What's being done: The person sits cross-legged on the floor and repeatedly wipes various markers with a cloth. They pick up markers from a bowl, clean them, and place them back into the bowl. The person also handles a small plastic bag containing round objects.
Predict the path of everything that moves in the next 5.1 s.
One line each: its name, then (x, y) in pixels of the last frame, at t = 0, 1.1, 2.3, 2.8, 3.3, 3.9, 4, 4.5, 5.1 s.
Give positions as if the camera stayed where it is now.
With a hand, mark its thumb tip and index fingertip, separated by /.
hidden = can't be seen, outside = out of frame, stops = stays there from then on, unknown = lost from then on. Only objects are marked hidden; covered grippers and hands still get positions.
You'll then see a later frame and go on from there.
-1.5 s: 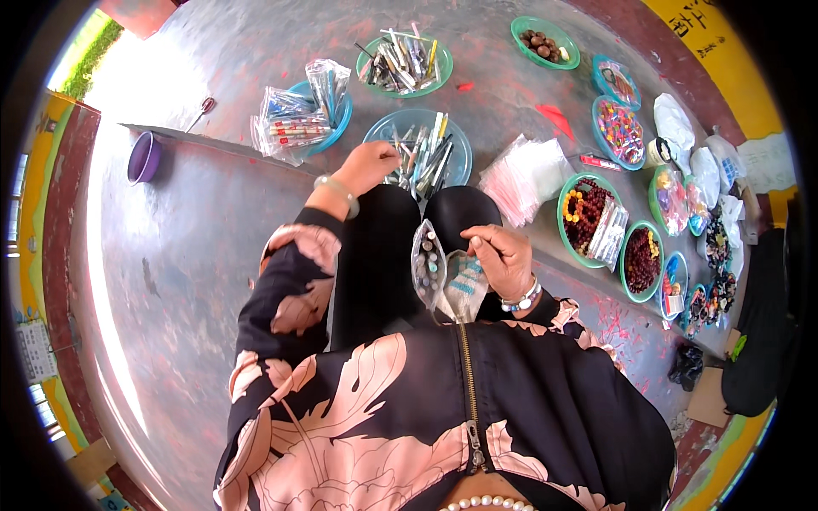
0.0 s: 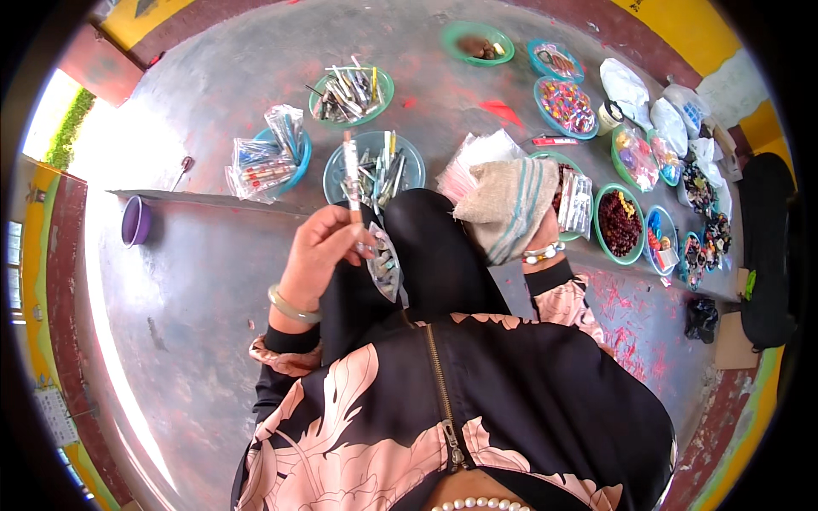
beige cloth with blue stripes: (509, 204) (446, 205) (400, 260) (464, 232) (425, 279) (466, 278) (459, 286) (432, 300) (423, 299)
clear zip bag of pens: (385, 263) (385, 263) (385, 263) (385, 263) (385, 263) (392, 268) (393, 265) (399, 264) (401, 260)
brown and silver pen: (353, 181) hidden (369, 225) (323, 212) (375, 218) (422, 236) (423, 256) (404, 264) (397, 260)
left hand: (355, 223)/(361, 224) (441, 257)/(443, 267) (351, 206)/(379, 204) (256, 205)/(284, 191) (314, 204)/(346, 192) (383, 267)/(364, 269) (384, 270)/(372, 274) (378, 260)/(378, 260) (382, 258)/(385, 256)
right hand: (531, 185)/(506, 174) (458, 202)/(437, 189) (414, 259)/(401, 247) (484, 234)/(473, 214) (431, 242)/(434, 228) (485, 244)/(474, 220) (478, 255)/(467, 234) (447, 272)/(431, 256) (413, 267)/(411, 257)

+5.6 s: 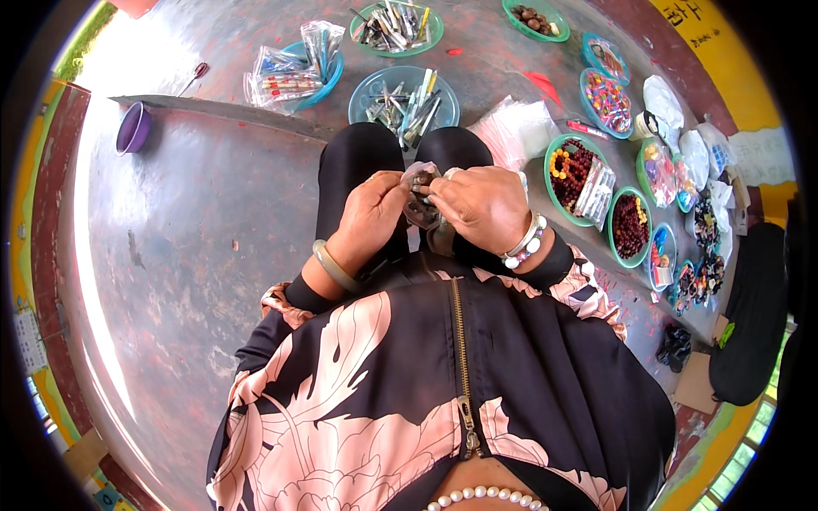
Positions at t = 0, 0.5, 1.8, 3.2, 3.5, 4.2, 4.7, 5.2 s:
beige cloth with blue stripes: (442, 238) (434, 227) (458, 193) (497, 170) (524, 158) (532, 146) (511, 157) (506, 178)
clear zip bag of pens: (421, 198) (421, 194) (410, 227) stops
light blue pen: hidden hidden hidden (518, 116) (484, 172) (487, 177) (494, 139) (500, 115)
left hand: (406, 186)/(411, 182) (415, 193)/(416, 193) (408, 128)/(394, 128) (466, 164)/(468, 167) (474, 183)/(468, 183) (474, 190)/(474, 207) (460, 178)/(454, 188) (462, 176)/(463, 188)
right hand: (439, 196)/(440, 190) (434, 198)/(440, 197) (472, 169)/(464, 184) (483, 163)/(480, 144) (515, 148)/(510, 139) (544, 141)/(522, 125) (532, 141)/(507, 121) (508, 168)/(487, 145)

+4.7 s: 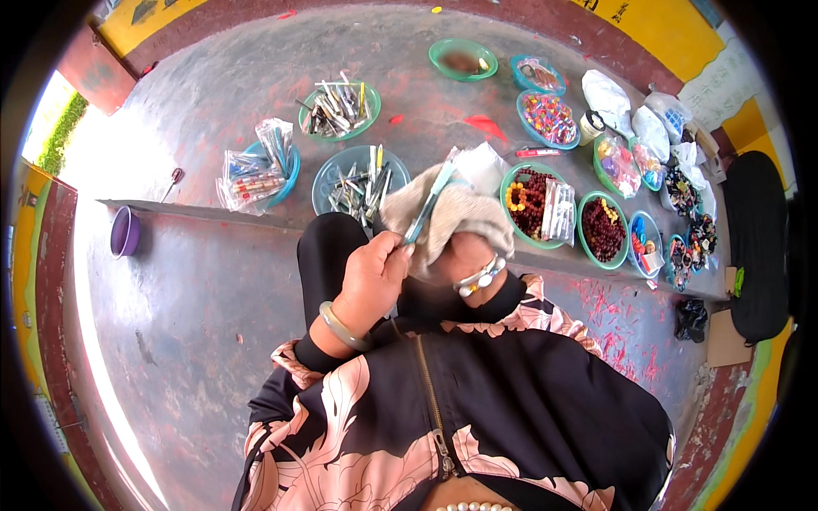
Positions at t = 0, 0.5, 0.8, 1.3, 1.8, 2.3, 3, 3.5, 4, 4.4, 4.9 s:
beige cloth with blue stripes: (450, 215) (447, 236) (417, 240) (460, 259) (463, 278) (414, 298) (410, 295) (414, 299) (416, 301) (420, 302) (430, 307)
clear zip bag of pens: (389, 297) (389, 297) (389, 297) (389, 297) (391, 282) (394, 278) (385, 276) (385, 280) (386, 271) (391, 272) (398, 281)
light blue pen: (428, 204) (427, 182) (385, 173) (431, 218) (430, 251) (387, 273) (374, 265) hidden hidden hidden hidden
left hand: (407, 248)/(405, 258) (408, 246)/(411, 257) (380, 232)/(386, 237) (389, 250)/(387, 245) (369, 277)/(349, 279) (371, 281)/(366, 289) (362, 272)/(366, 286) (363, 273)/(363, 283) (360, 272)/(363, 281) (369, 276)/(368, 285) (376, 284)/(370, 290)
right hand: (464, 194)/(439, 182) (445, 228)/(424, 212) (425, 229)/(418, 209) (463, 197)/(456, 184) (473, 231)/(461, 221) (422, 284)/(407, 272) (387, 268)/(380, 262) (375, 261)/(369, 255) (382, 270)/(366, 227) (389, 280)/(374, 243) (395, 299)/(385, 263)

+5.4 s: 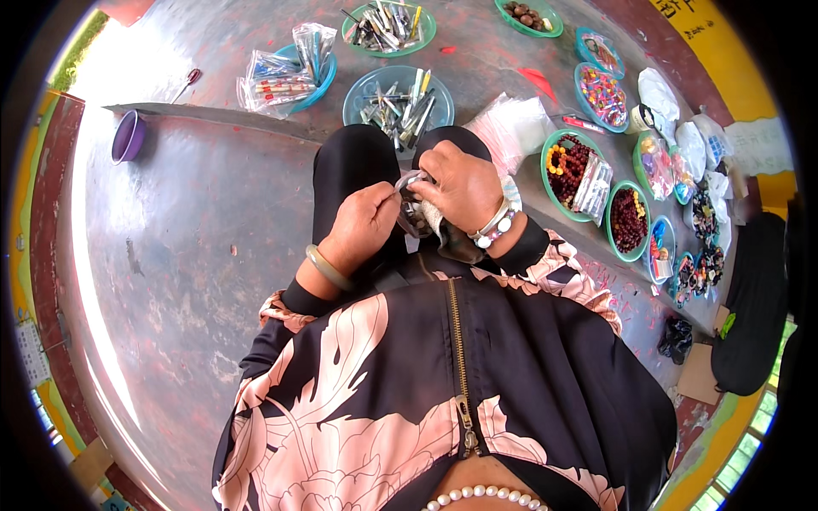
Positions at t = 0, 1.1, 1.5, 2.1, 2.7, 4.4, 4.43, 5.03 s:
beige cloth with blue stripes: (452, 236) (479, 237) (464, 238) (442, 212) (447, 227) (411, 235) stops
clear zip bag of pens: (413, 204) (406, 194) (398, 198) (394, 161) (391, 173) (355, 195) (356, 193) (370, 193)
left hand: (395, 198)/(391, 204) (374, 166)/(398, 166) (383, 142)/(411, 146) (375, 164)/(378, 131) (379, 180)/(378, 142) (357, 212)/(350, 176) (357, 213)/(348, 174) (364, 207)/(357, 184)
right hand: (417, 184)/(428, 167) (450, 195)/(432, 155) (432, 201)/(422, 167) (437, 147)/(439, 146) (425, 175)/(417, 156) (381, 214)/(374, 184) stops

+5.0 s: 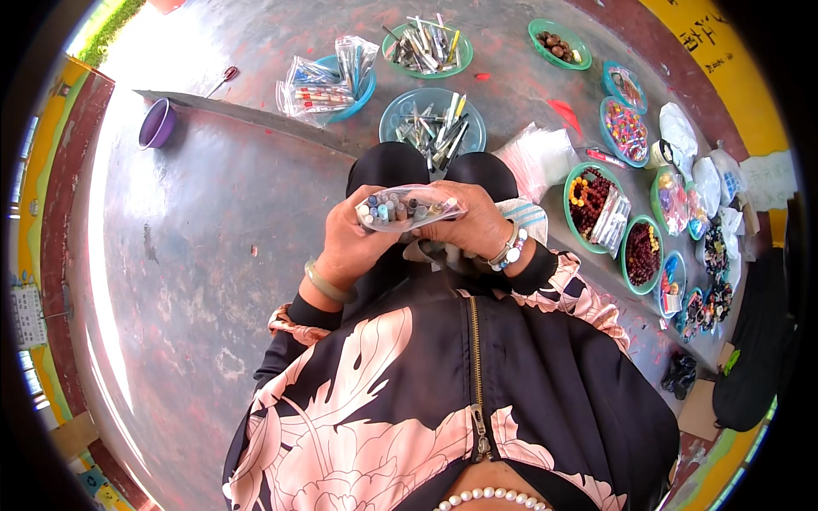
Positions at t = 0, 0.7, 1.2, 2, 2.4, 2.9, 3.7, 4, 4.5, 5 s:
beige cloth with blue stripes: (447, 253) (458, 249) (454, 252) (471, 254) (504, 220) (490, 225) (520, 174) (476, 167) (472, 159) (471, 160)
clear zip bag of pens: (408, 210) (403, 200) (405, 199) (413, 199) (443, 195) (447, 196) (441, 194) stops
white and pale green pen: (452, 107) (452, 107) (452, 107) (452, 107) (452, 107) (452, 107) (452, 107) (452, 107) (453, 102) (435, 71)
left hand: (401, 222)/(397, 199) (394, 211)/(392, 187) (393, 215)/(392, 184) (401, 197)/(403, 174) (437, 219)/(431, 198) (449, 225)/(442, 210) (393, 195)/(387, 205) (404, 118)/(403, 117) (433, 117)/(454, 109) (431, 100)/(435, 99)
right hand: (414, 229)/(410, 200) (434, 218)/(424, 206) (420, 226)/(410, 209) (445, 209)/(432, 193) (472, 184)/(455, 166) (448, 179)/(440, 167) (533, 108)/(525, 119) (479, 164)/(483, 161) stops

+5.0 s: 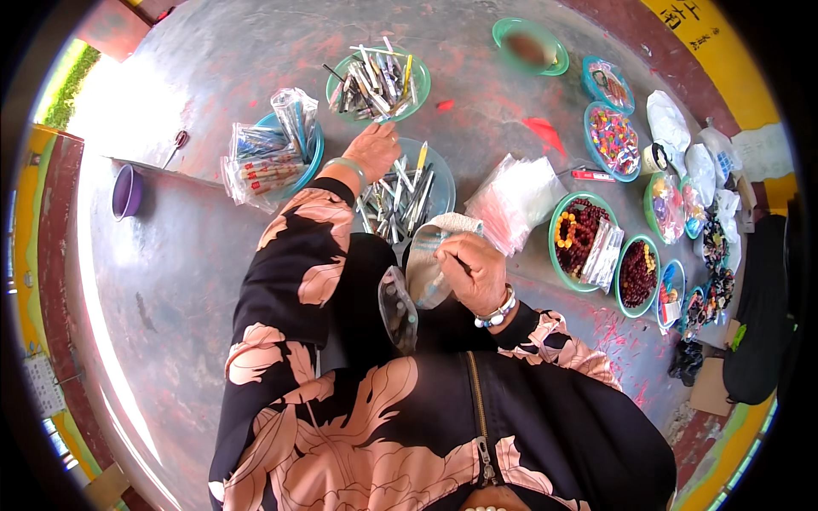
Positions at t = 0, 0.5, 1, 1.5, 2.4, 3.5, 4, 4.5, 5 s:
beige cloth with blue stripes: (432, 255) (443, 264) (532, 271) (460, 336) (545, 305) (479, 378) (503, 357) (491, 387) hidden
white and pale green pen: (387, 118) (340, 188) (431, 275) (486, 281) (458, 336) (516, 291) (448, 319) (400, 350) hidden
left hand: (388, 154)/(392, 151) (335, 237)/(348, 224) (409, 329)/(422, 319) (444, 329)/(444, 333) (422, 364)/(420, 367) (400, 330)/(391, 325) (383, 313)/(385, 318) (385, 319)/(387, 324) (390, 323)/(393, 326)
right hand: (443, 256)/(445, 254) (462, 295)/(456, 274) (585, 251)/(547, 235) (474, 343)/(455, 310) (601, 253)/(578, 244) (485, 338)/(473, 314) (497, 330)/(491, 309) (424, 346)/(420, 342) (403, 324)/(404, 320)

